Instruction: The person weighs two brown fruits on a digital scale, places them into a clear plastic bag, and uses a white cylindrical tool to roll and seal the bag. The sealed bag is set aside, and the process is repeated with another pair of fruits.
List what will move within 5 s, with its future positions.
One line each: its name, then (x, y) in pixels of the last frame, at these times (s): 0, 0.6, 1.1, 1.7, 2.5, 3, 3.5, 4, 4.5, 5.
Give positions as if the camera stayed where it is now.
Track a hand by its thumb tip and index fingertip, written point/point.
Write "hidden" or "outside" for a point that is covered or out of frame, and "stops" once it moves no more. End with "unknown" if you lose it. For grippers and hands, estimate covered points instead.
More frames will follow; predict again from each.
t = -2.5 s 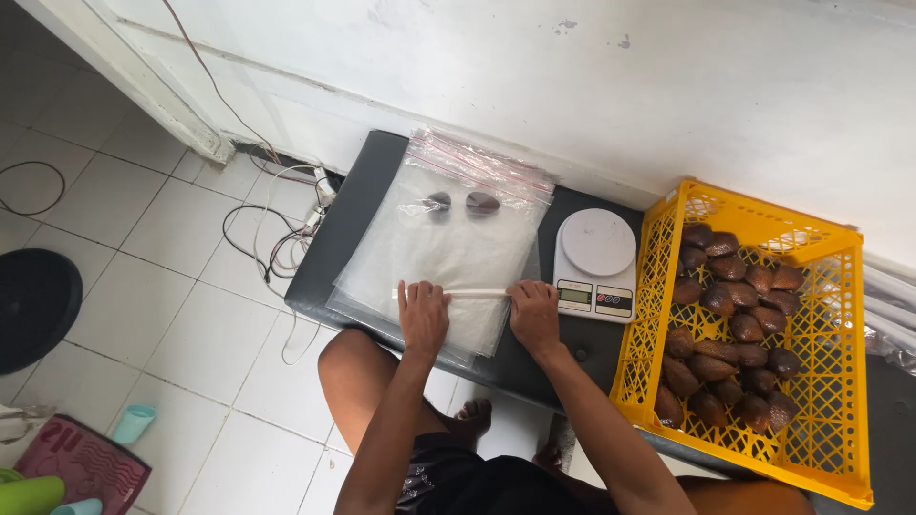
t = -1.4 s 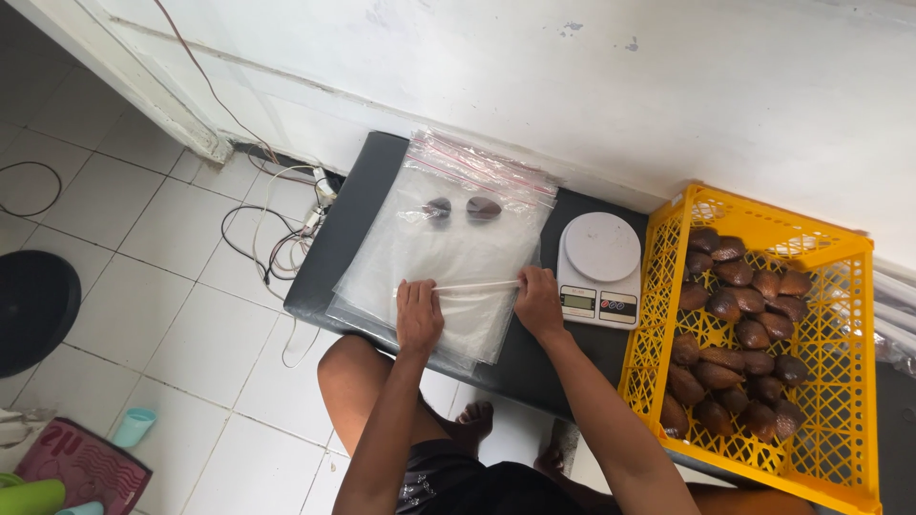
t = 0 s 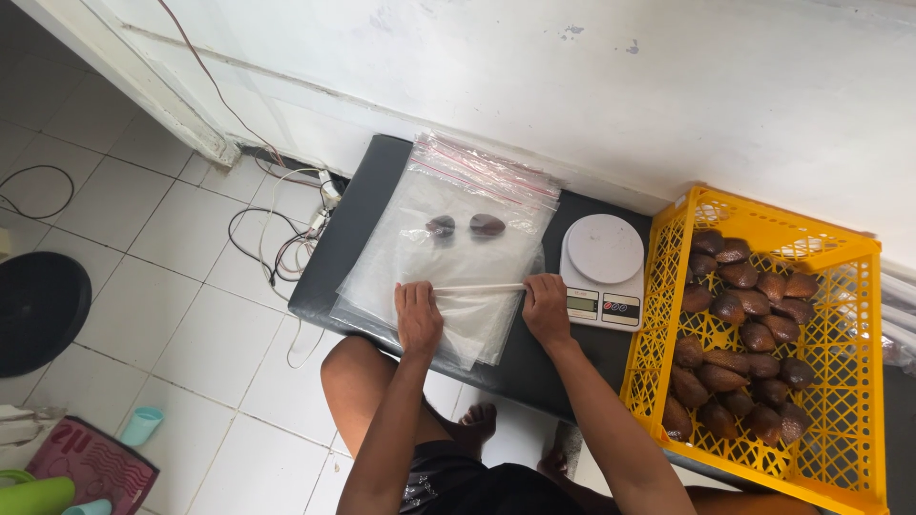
left hand: (430, 292)/(431, 288) (430, 293)/(434, 286) (430, 294)/(430, 286) (428, 294)/(428, 284) (427, 293)/(427, 284) (430, 292)/(429, 288) (432, 292)/(430, 295) (436, 294)/(432, 284) (436, 291)/(433, 288) (431, 288)/(406, 273)
right hand: (530, 286)/(524, 284) (532, 286)/(526, 284) (530, 285)/(524, 283) (532, 285)/(524, 282) (533, 284)/(523, 282) (529, 282)/(523, 281) (502, 277)/(497, 277) (500, 271)/(493, 274) (484, 278)/(478, 277) (473, 259)/(475, 262)

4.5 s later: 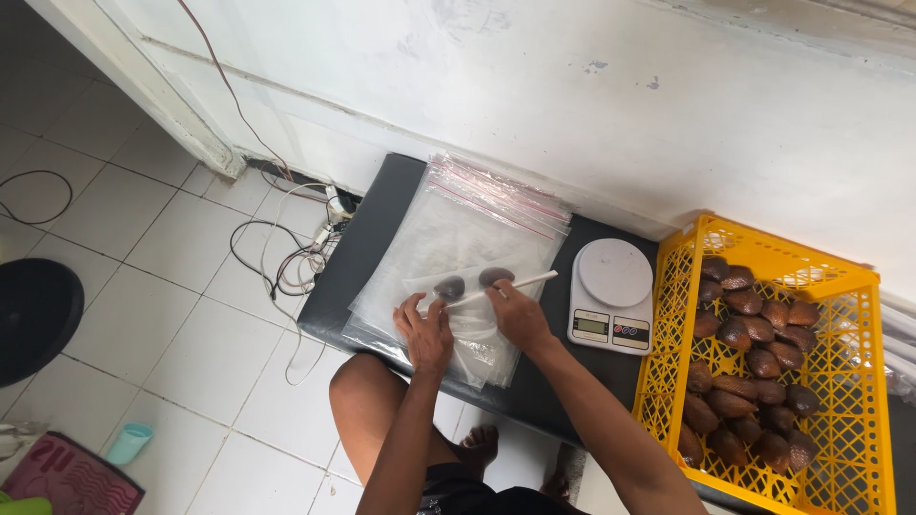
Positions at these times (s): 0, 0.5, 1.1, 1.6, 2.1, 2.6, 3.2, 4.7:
rolled clear plastic bag with two brown fruits: (475, 289) (476, 281) (578, 243) (720, 287) (809, 287) (873, 309) (870, 290) outside
left hand: (446, 309)/(443, 306) (441, 306)/(418, 291) (494, 353)/(472, 322) (509, 321)/(482, 293) (704, 307)/(705, 261) (827, 421)/(808, 369) (832, 431)/(817, 380) (757, 331)/(764, 310)
right hand: (495, 298)/(489, 296) (483, 278)/(485, 282) (598, 240)/(589, 237) (778, 292)/(755, 284) (847, 290)/(835, 281) (888, 308)/(876, 308) (874, 294)/outside (751, 323)/(771, 291)

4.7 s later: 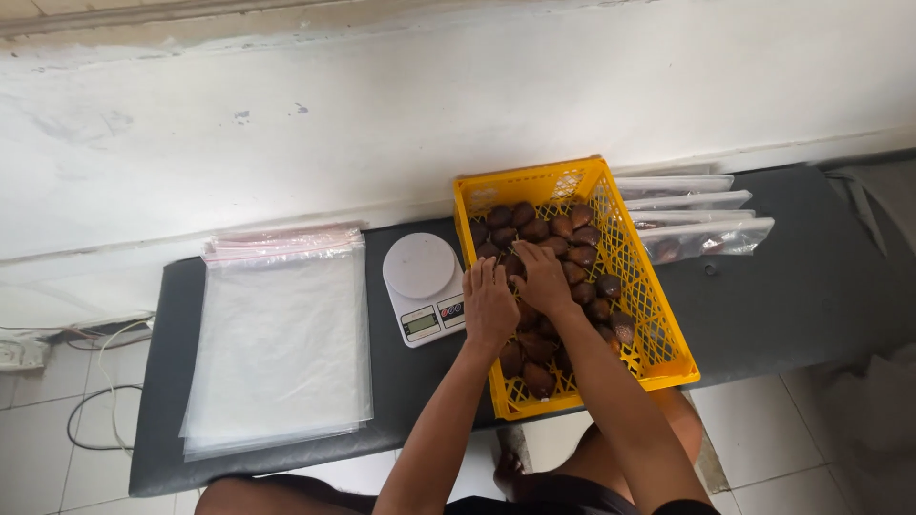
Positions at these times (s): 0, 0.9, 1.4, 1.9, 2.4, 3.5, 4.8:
brown snake fruit: hidden hidden (419, 265) (408, 256) stops
brown snake fruit: (521, 313) (521, 313) (521, 313) (521, 313) (521, 313) hidden (417, 272)
left hand: (506, 289)/(502, 269) (523, 278)/(494, 256) (436, 265)/(410, 270) (407, 252)/(388, 255) (408, 240)/(388, 243) (522, 296)/(503, 276) (430, 278)/(398, 275)
right hand: (514, 276)/(514, 243) (501, 261)/(506, 268) (502, 262)/(508, 277) (507, 263)/(516, 271) (513, 277)/(518, 271) (517, 264)/(519, 267) (510, 265)/(518, 263)

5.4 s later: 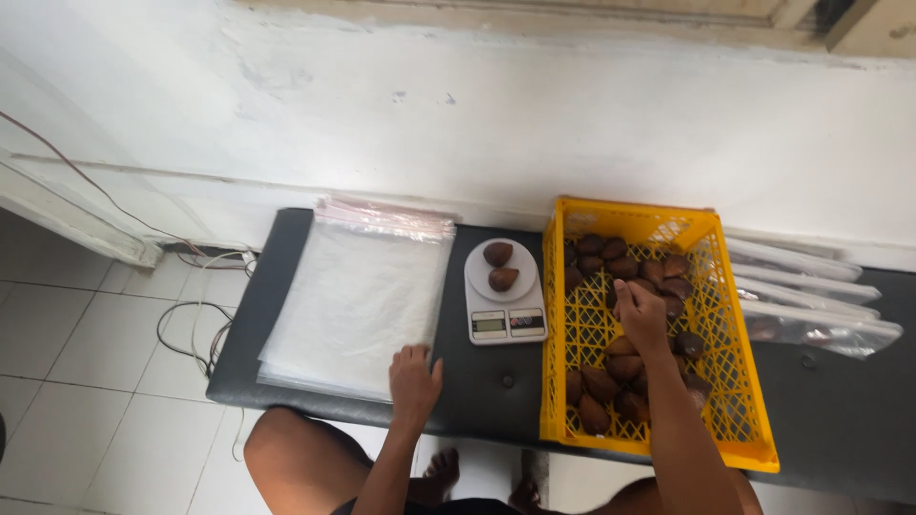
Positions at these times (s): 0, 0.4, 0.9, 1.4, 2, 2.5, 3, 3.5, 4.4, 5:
empty clear zip bag: (362, 300) (362, 300) (362, 298) (337, 334) (338, 316) (370, 312) (373, 313) (375, 309) (371, 311) (381, 312)
left hand: (440, 361)/(429, 352) (409, 399)/(405, 379) (390, 376)/(393, 374) (315, 353)/(325, 343) (372, 183)/(384, 186) (440, 350)/(436, 315) (423, 378)/(423, 376) (421, 370)/(415, 370) (323, 375)/(313, 380) (344, 370)/(339, 368)
right hand: (618, 280)/(614, 311) (532, 296)/(527, 296) (480, 333)/(480, 326) (423, 325)/(422, 301) (446, 369)/(439, 378) (448, 340)/(444, 347) (450, 341)/(449, 347) (419, 365)/(436, 347) (463, 333)/(461, 327) (456, 327)/(458, 316)

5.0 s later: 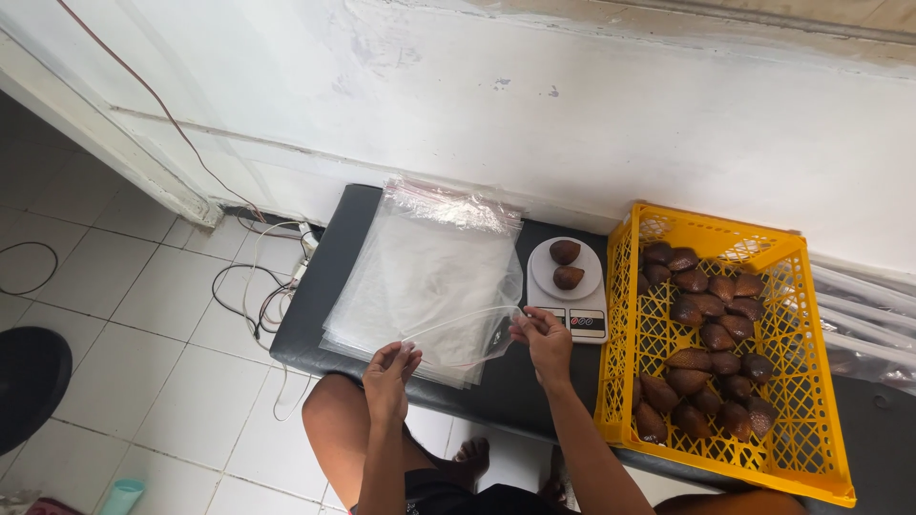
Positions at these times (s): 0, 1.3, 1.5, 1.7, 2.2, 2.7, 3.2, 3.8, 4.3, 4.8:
empty clear zip bag: (447, 296) (455, 306) (457, 306) (459, 314) (459, 320) (458, 322) (458, 311) (464, 311) (471, 319) (465, 310)
left hand: (409, 348)/(403, 345) (375, 330)/(373, 335) (382, 333)/(379, 328) (388, 337)/(385, 331) (402, 338)/(400, 333) (378, 350)/(367, 335) (374, 340)/(365, 329) (388, 335)/(389, 327) (415, 346)/(406, 335) (398, 343)/(379, 325)
right hand: (521, 320)/(523, 309) (546, 312)/(547, 307) (546, 313)/(546, 304) (547, 320)/(546, 308) (539, 313)/(550, 290) (554, 327)/(555, 309) (545, 316)/(545, 302) (548, 318)/(547, 306) (551, 320)/(551, 308) (555, 319)/(561, 302)

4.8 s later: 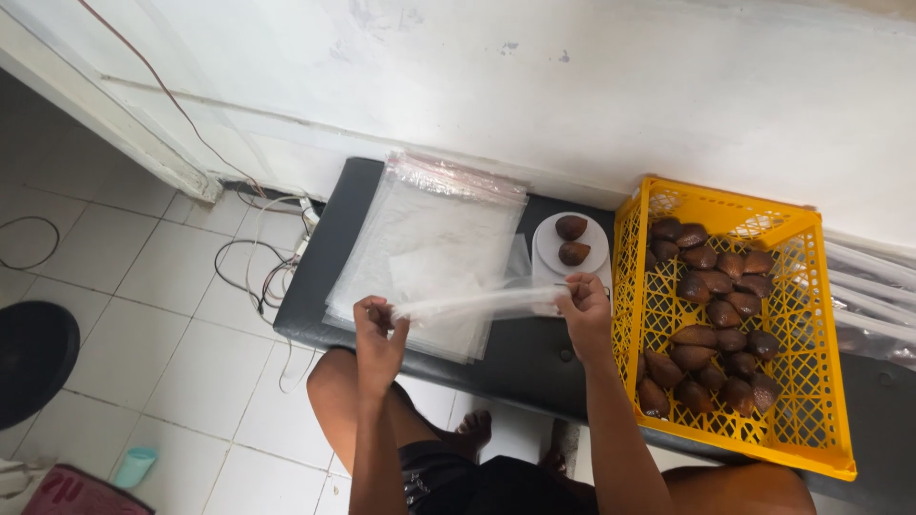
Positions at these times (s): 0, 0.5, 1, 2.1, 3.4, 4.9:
left hand: (402, 321)/(383, 303) (383, 311)/(378, 296) (375, 313)/(376, 312) (413, 322)/(401, 310) (391, 318)/(390, 309) (403, 314)/(395, 301)
right hand: (561, 298)/(567, 282) (562, 295)/(557, 286) (556, 303)/(559, 299) (556, 297)/(561, 288) (568, 291)/(571, 288) (577, 298)/(579, 288)

